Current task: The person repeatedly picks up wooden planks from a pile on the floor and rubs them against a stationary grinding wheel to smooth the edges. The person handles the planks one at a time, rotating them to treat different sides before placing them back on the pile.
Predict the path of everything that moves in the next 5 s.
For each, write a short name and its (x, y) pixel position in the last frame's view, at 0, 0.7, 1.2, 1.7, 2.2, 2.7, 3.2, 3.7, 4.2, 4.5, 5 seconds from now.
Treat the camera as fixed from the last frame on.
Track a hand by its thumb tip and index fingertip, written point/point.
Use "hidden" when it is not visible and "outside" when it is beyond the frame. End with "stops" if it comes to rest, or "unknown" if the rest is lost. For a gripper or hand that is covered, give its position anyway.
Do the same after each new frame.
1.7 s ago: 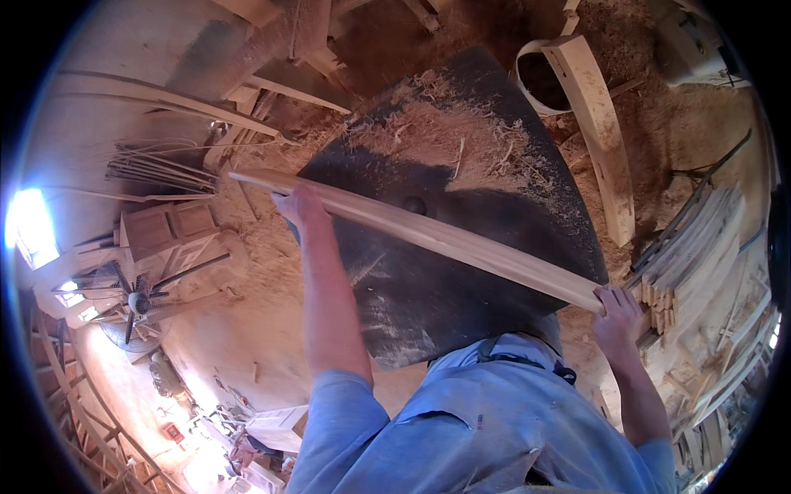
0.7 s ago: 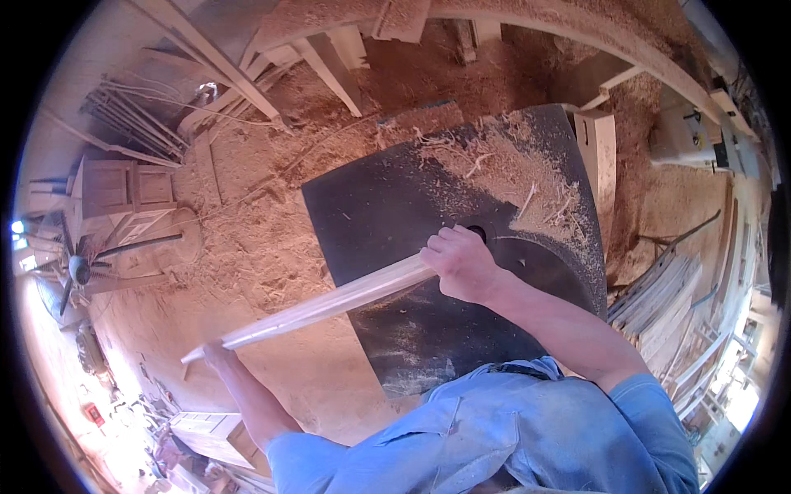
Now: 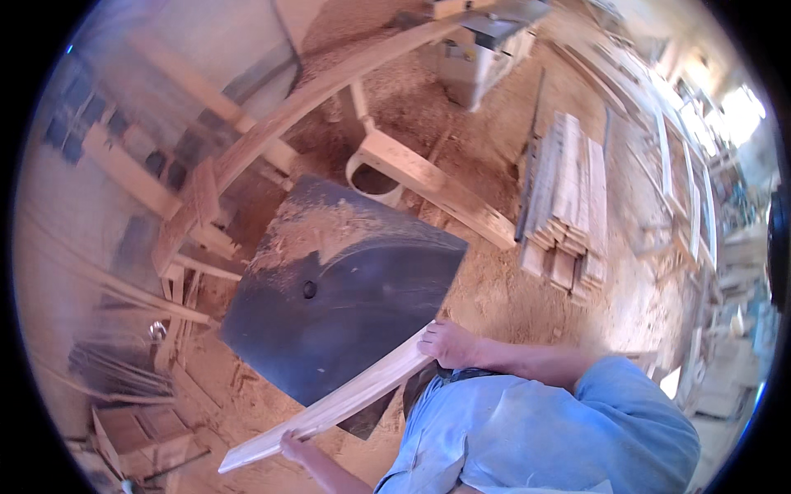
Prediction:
pale curved wooden plank: (340, 405) (539, 342) (642, 299) (700, 281) (695, 240) (695, 217) (695, 217) (695, 217) (695, 217) (695, 217) hidden
curved wooden plank with a dark edge: hidden (569, 161) (569, 161) (569, 161) (569, 161) (569, 161) (569, 161) (571, 162) (617, 238) (620, 255) (462, 283)
left hand: (288, 433)/(283, 433) (488, 321)/(468, 308) (614, 268)/(608, 261) (681, 291)/(677, 291) (592, 255)/(592, 257) (648, 277)/(642, 268) (576, 237)/(560, 222) (567, 224)/(551, 204) (637, 316)/(614, 296) (635, 314)/(609, 306) (546, 313)/(524, 310)
right hand: (433, 350)/(430, 349) (601, 375)/(593, 367) (655, 390)/(650, 382) (677, 348)/(675, 343) (682, 297)/(680, 295) (680, 265)/(676, 264) (664, 338)/(660, 338) (657, 298)/(655, 294) (628, 290)/(622, 281) (645, 315)/(638, 303) (589, 340)/(581, 326)

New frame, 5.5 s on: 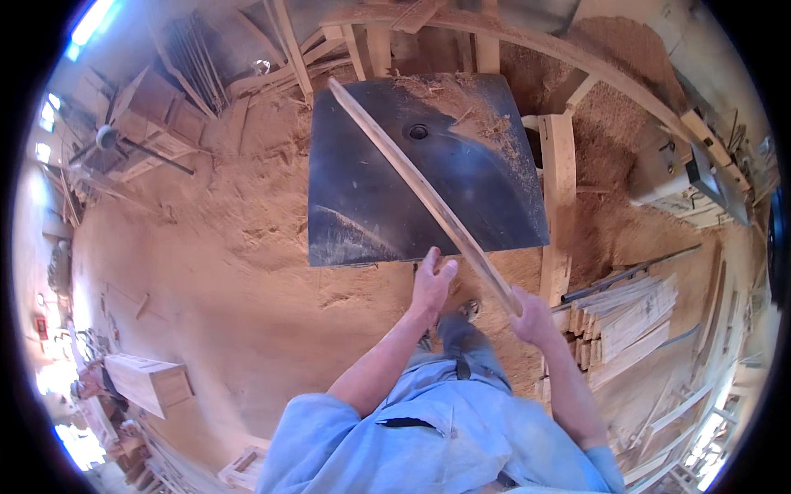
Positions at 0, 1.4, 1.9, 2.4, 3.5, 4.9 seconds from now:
curved wooden plank with a dark edge: (424, 191) (442, 161) (489, 238) (491, 234) (483, 219) (371, 113)
left hand: (451, 263)/(435, 249) (371, 107)/(364, 96) (452, 177)/(432, 160) (460, 177)/(441, 158) (445, 168)/(418, 149) (265, 118)/(261, 119)
right hand: (512, 313)/(509, 286) (559, 304)/(551, 284) (598, 377)/(593, 358) (595, 382)/(591, 364) (588, 365)/(585, 349) (486, 160)/(478, 147)

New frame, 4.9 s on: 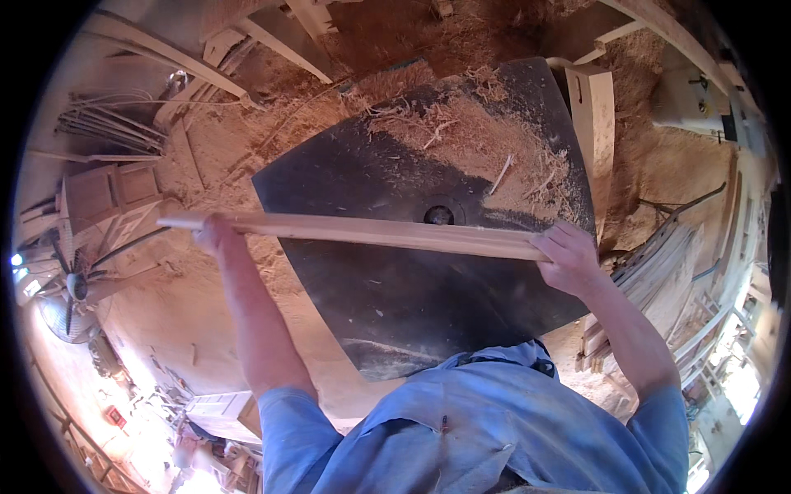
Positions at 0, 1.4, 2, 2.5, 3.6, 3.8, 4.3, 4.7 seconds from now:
curved wooden plank with a dark edge: (365, 231) (644, 485) (541, 309) (499, 284) (526, 312) (528, 312) (518, 302) (501, 284)
right hand: (545, 255)/(536, 244) (696, 431)/(733, 360) (599, 319)/(599, 310) (607, 347)/(612, 330) (613, 386)/(615, 377) (612, 384)/(615, 375) (611, 376)/(612, 368) (605, 363)/(606, 355)

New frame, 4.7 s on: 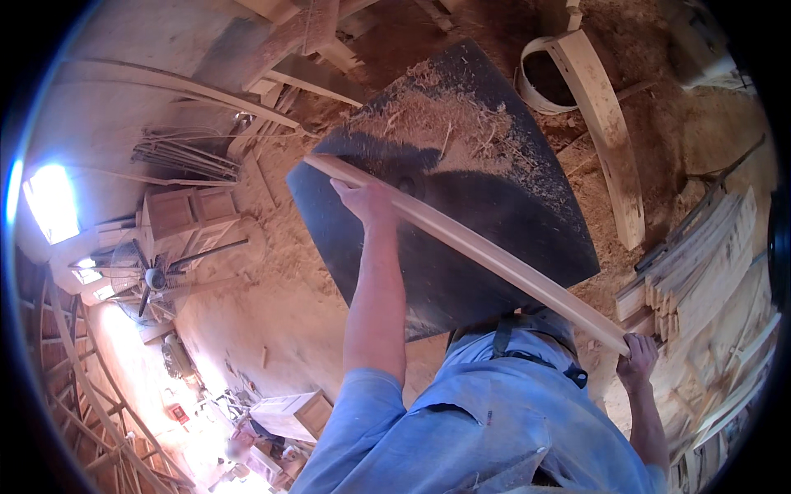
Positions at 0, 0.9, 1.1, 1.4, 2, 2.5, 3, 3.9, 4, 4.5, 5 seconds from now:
curved wooden plank with a dark edge: (467, 242) (363, 193) (355, 188) (333, 206) (327, 287) (336, 286) (437, 340) (632, 390) (646, 398) (661, 445) (693, 428)
left hand: (368, 183)/(333, 179) (271, 158)/(260, 156) (262, 170)/(252, 172) (249, 225)/(243, 225) (282, 348)/(283, 348) (301, 297)/(304, 292) (344, 277)/(343, 270) (656, 359)/(659, 352) (667, 371)/(669, 367) (663, 413)/(663, 403) (635, 353)/(632, 347)
right hand: (627, 348)/(628, 337) (550, 264)/(543, 250) (523, 235)/(513, 221) (467, 206)/(453, 194) (385, 242)/(379, 240) (415, 287)/(409, 272) (521, 399)/(544, 385) (582, 440)/(572, 438) (586, 447)/(576, 445) (602, 461)/(594, 458) (655, 443)/(648, 442)

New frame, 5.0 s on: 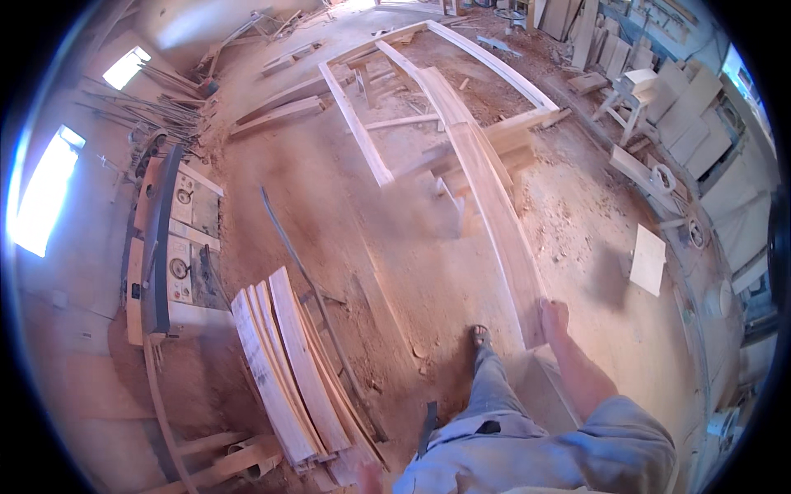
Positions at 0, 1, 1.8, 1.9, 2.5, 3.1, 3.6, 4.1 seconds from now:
curved wooden plank with a dark edge: (501, 222) (458, 132) (458, 132) (458, 132) (458, 132) hidden hidden hidden
curved wooden plank with a knot: (304, 362) (304, 366) (334, 391) (340, 396) (340, 465) outside outside outside
left hand: (375, 458)/(375, 457) (361, 434)/(341, 431) (351, 435)/(365, 416) (361, 440)/(374, 421) outside outside outside outside
right hand: (544, 300)/(546, 311) (551, 400)/(551, 393) (411, 436)/(410, 428) (409, 443)/(405, 434) outside outside outside outside

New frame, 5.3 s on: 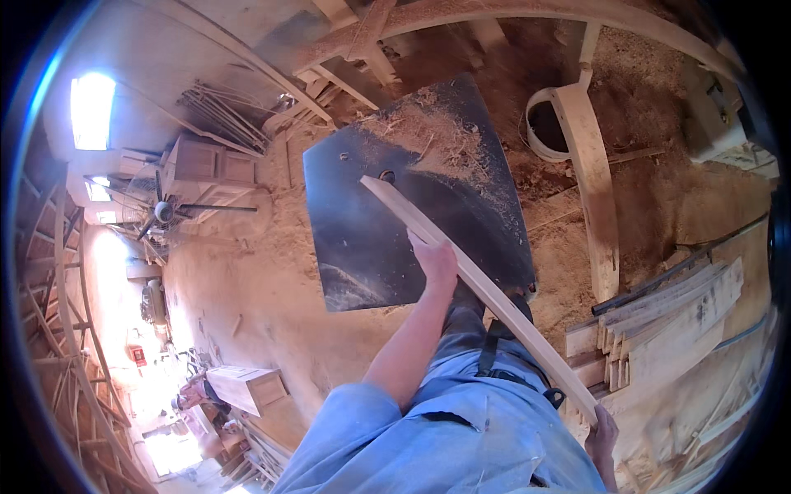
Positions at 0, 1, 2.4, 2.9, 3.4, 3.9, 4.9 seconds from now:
curved wooden plank with a knot: (480, 284) (462, 265) (369, 180) (348, 182) (325, 232) (267, 255) (539, 244)
left hand: (443, 239)/(415, 220) (415, 217)/(394, 198) (315, 145)/(311, 143) (285, 165)/(281, 167) (252, 250)/(249, 250) (202, 285)/(202, 282) (417, 282)/(398, 261)
right hand: (595, 424)/(597, 406) (591, 401)/(592, 384) (500, 262)/(495, 246) (454, 207)/(443, 195) (381, 199)/(375, 192) (372, 258)/(358, 241) (602, 267)/(615, 257)

